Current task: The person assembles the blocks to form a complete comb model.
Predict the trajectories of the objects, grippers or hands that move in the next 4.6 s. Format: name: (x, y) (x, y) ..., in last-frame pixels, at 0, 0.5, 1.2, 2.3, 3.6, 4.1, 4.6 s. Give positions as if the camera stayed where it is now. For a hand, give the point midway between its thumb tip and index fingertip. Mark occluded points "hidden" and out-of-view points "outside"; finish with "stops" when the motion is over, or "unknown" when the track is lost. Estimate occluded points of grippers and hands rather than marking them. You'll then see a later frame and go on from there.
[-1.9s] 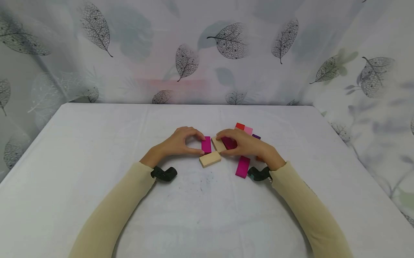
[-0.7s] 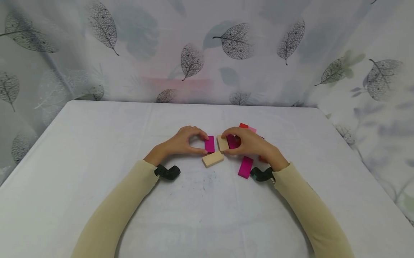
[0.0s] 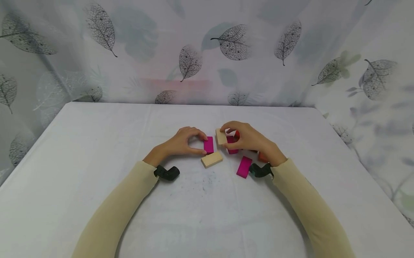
natural wooden block: (221, 137) (218, 134) (215, 131) (210, 129) stops
left hand: (208, 147) (207, 147) (207, 147) (207, 146) (207, 147) (207, 145) (207, 138)
right hand: (224, 139) (222, 136) (218, 133) (212, 131) stops

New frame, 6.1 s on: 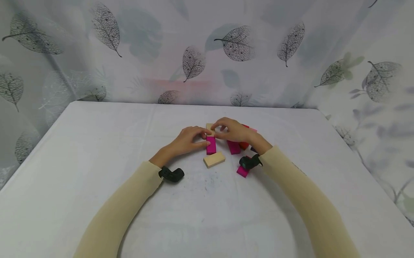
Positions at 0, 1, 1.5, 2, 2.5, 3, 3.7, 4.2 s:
right hand: (215, 133) (217, 140) (219, 144) (219, 149) (221, 155) (222, 160) (221, 166) (220, 169)

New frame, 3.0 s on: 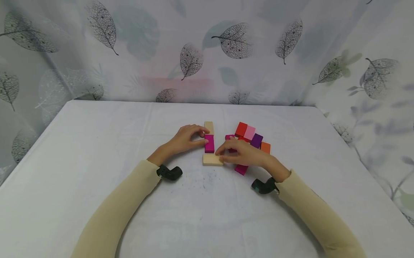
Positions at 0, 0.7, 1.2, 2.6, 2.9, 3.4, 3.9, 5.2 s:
natural wooden block: (213, 160) (212, 163) (211, 165) stops
right hand: (220, 158) (219, 165) (218, 168) (217, 164) (214, 167) (213, 169) (214, 170) (215, 167)

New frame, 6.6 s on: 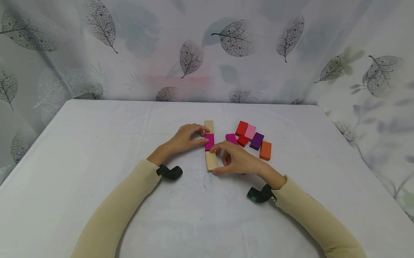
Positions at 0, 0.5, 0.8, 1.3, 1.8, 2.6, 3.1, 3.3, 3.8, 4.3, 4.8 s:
right hand: (215, 162) (214, 162) (214, 162) (214, 162) (214, 162) (216, 161) (224, 160) (228, 161) (236, 162) (243, 162) (242, 163)

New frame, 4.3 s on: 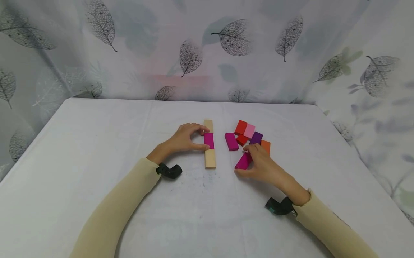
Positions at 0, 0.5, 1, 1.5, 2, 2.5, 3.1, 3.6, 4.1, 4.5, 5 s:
magenta block: (243, 163) (243, 162) (243, 163) (240, 164) (238, 165) (234, 167) (227, 171) (223, 176) (219, 179) (217, 182) (213, 182)
right hand: (242, 161) (241, 162) (246, 165) (243, 166) (240, 167) (236, 169) (229, 173) (225, 177) (221, 181) (219, 183) (214, 183)

